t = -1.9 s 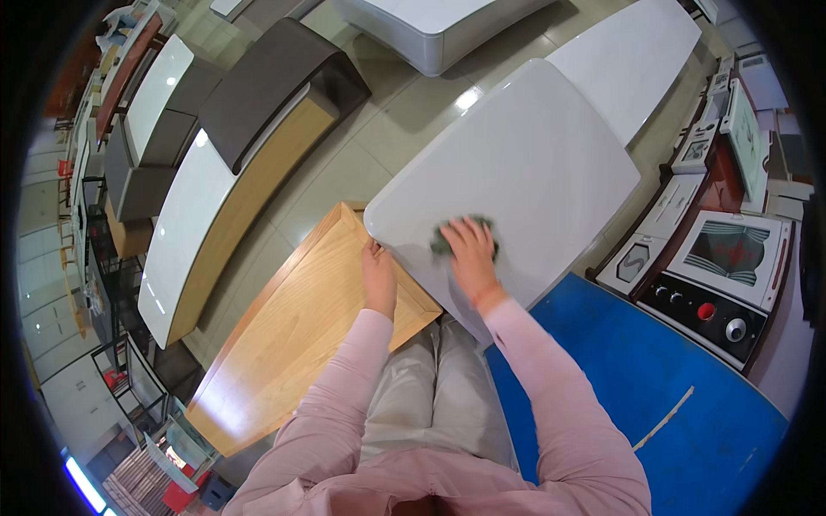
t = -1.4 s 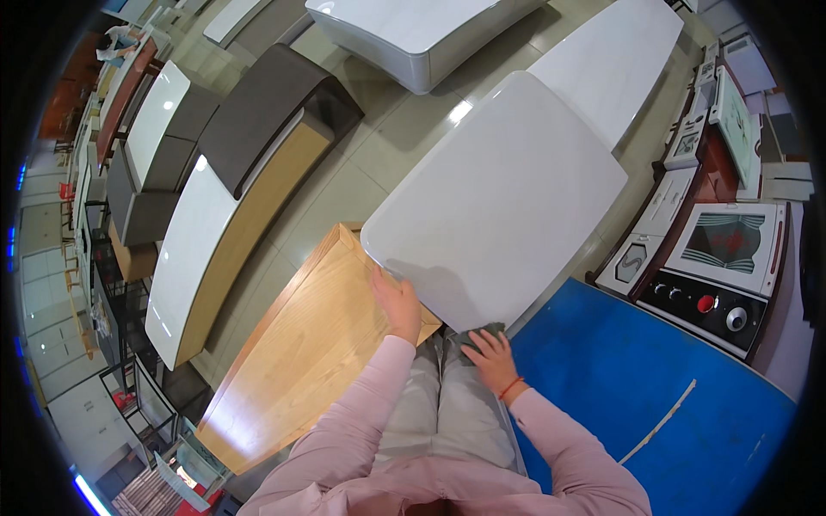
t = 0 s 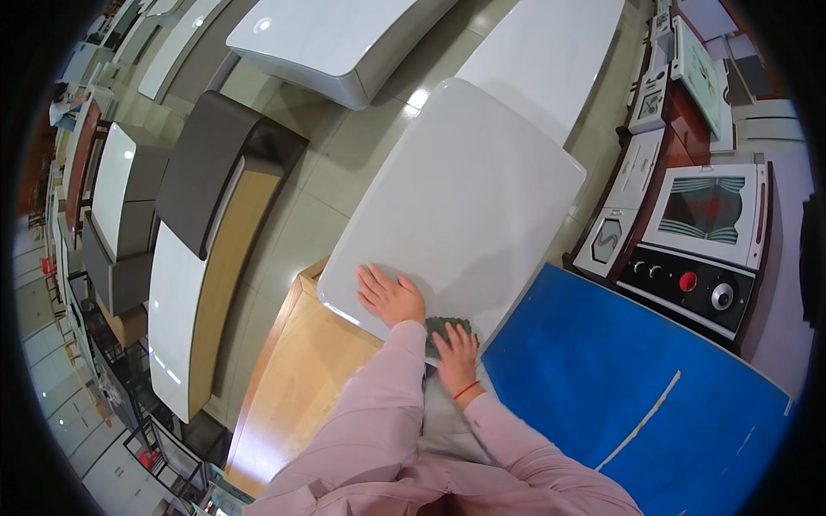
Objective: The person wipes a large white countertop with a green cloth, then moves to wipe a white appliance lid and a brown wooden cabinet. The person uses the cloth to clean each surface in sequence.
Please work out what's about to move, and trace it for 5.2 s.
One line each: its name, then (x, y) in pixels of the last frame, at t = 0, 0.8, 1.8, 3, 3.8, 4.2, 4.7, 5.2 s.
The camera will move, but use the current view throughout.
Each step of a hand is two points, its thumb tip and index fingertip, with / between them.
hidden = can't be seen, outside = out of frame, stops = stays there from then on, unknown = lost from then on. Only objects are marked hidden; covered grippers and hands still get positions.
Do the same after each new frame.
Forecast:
green cloth: (448, 335) (462, 348) (545, 220) (498, 207) (480, 224) (489, 245) (467, 345) (477, 244)
right hand: (447, 345)/(438, 327) (458, 363)/(450, 339) (534, 239)/(541, 213) (488, 231)/(493, 205) (476, 246)/(477, 219) (481, 265)/(481, 236) (462, 354)/(462, 325) (474, 268)/(476, 239)

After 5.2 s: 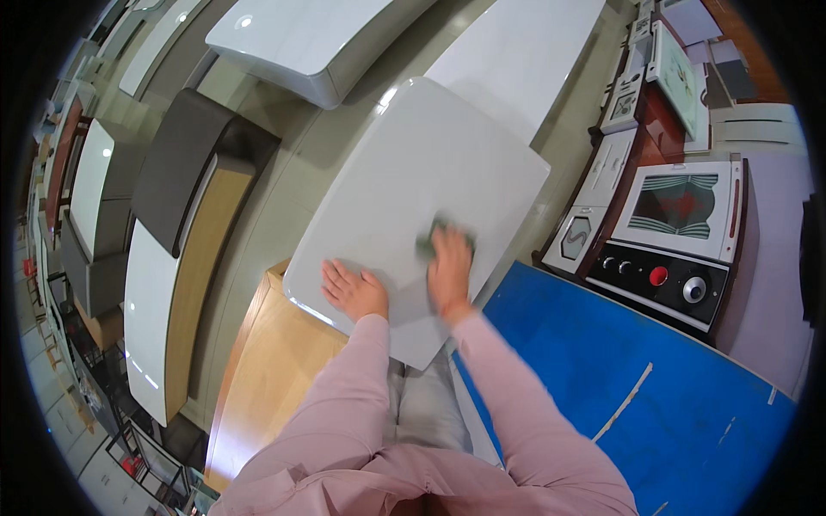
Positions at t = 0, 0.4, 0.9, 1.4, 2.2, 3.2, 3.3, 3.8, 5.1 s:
green cloth: (444, 240) (494, 219) (465, 306) (475, 261) (416, 268) (401, 112) (415, 95) (407, 259) (433, 293)
right hand: (441, 264)/(442, 235) (493, 229)/(500, 207) (465, 307)/(482, 281) (470, 275)/(480, 249) (417, 283)/(404, 261) (405, 114)/(393, 109) (411, 108)/(399, 101) (411, 270)/(402, 267) (433, 302)/(416, 291)

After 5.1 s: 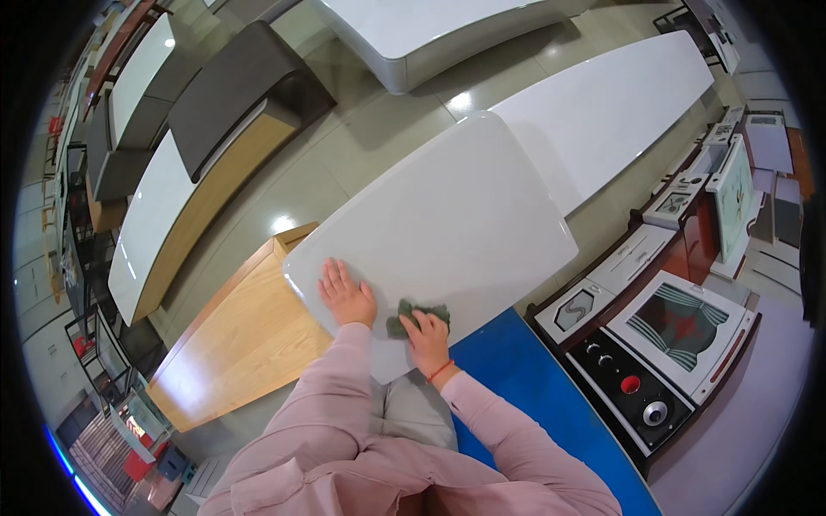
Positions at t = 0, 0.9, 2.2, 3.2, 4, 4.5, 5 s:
green cloth: (418, 319) (417, 314) (377, 337) (422, 269) (382, 311) (456, 281) (478, 284)
left hand: (361, 283)/(337, 262) (370, 276)/(346, 256) (344, 281)/(343, 257) stops
right hand: (414, 326)/(403, 311) (422, 325)/(409, 308) (378, 344)/(367, 329) (421, 283)/(420, 265) (376, 318)/(368, 302) (448, 297)/(450, 277) (472, 299)/(473, 279)

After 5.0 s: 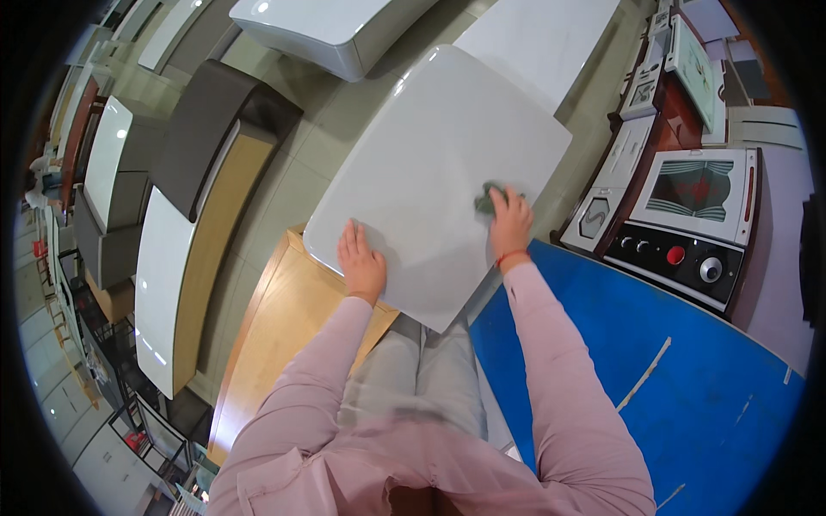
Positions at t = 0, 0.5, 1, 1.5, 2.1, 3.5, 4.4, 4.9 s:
green cloth: (496, 200) (440, 259) (428, 289) (457, 205) (525, 164) (549, 134) (539, 144) (455, 61)
left hand: (371, 251)/(359, 225) (372, 251)/(358, 226) (376, 253)/(360, 226) (372, 254)/(357, 228) (367, 253)/(352, 227) (432, 163)/(400, 154) (444, 175)/(409, 164) (443, 170)/(410, 157)
right hand: (495, 216)/(488, 197) (448, 267)/(429, 253) (427, 294)/(411, 280) (463, 225)/(455, 204) (524, 182)/(520, 163) (548, 153)/(557, 128) (543, 153)/(536, 132) (460, 69)/(458, 56)

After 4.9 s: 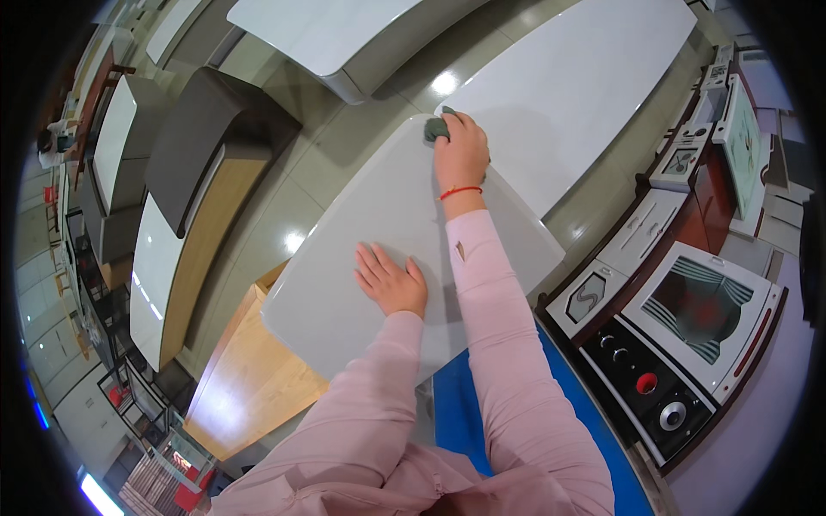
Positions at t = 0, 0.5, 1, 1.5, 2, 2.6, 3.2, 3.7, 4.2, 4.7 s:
green cloth: (444, 129) (478, 252) (469, 300) (471, 172) (450, 147) (496, 234) (458, 300) (450, 327) (497, 290) (525, 268)
right hand: (449, 141)/(449, 122) (470, 267)/(461, 243) (464, 312)/(459, 289) (466, 192)/(468, 167) (444, 166)/(442, 145) (476, 249)/(486, 221) (453, 317)/(447, 299) (439, 336)/(435, 322) (490, 298)/(502, 282) (514, 269)/(537, 259)

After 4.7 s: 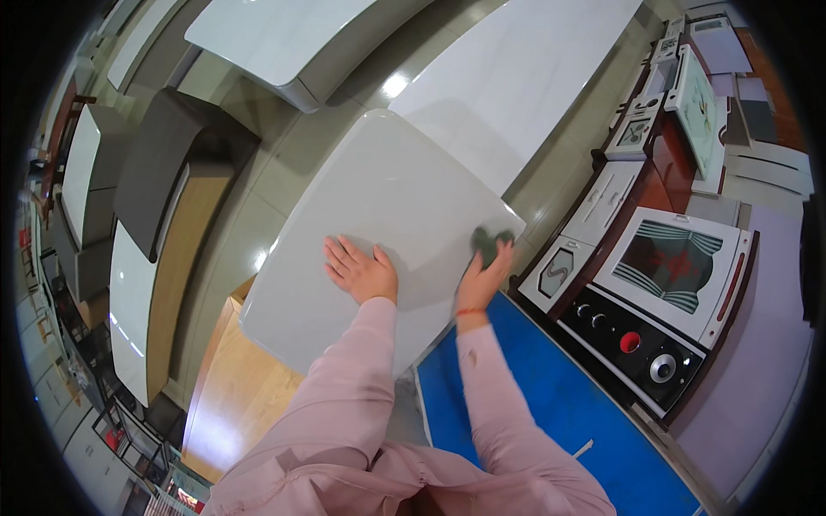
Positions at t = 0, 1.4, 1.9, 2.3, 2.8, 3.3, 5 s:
green cloth: (490, 246) (359, 298) (361, 200) (367, 351) (359, 311) (363, 264) (506, 351)
left hand: (375, 247)/(337, 237) (300, 313)/(283, 294) (307, 311)/(290, 290) (311, 309)/(294, 290) (311, 307)/(294, 288) (308, 307)/(291, 286) (335, 326)/(329, 325)
right hand: (481, 249)/(502, 237) (357, 312)/(350, 288) (345, 223)/(351, 196) (376, 362)/(358, 344) (367, 323)/(357, 299) (366, 289)/(364, 265) (507, 345)/(510, 334)

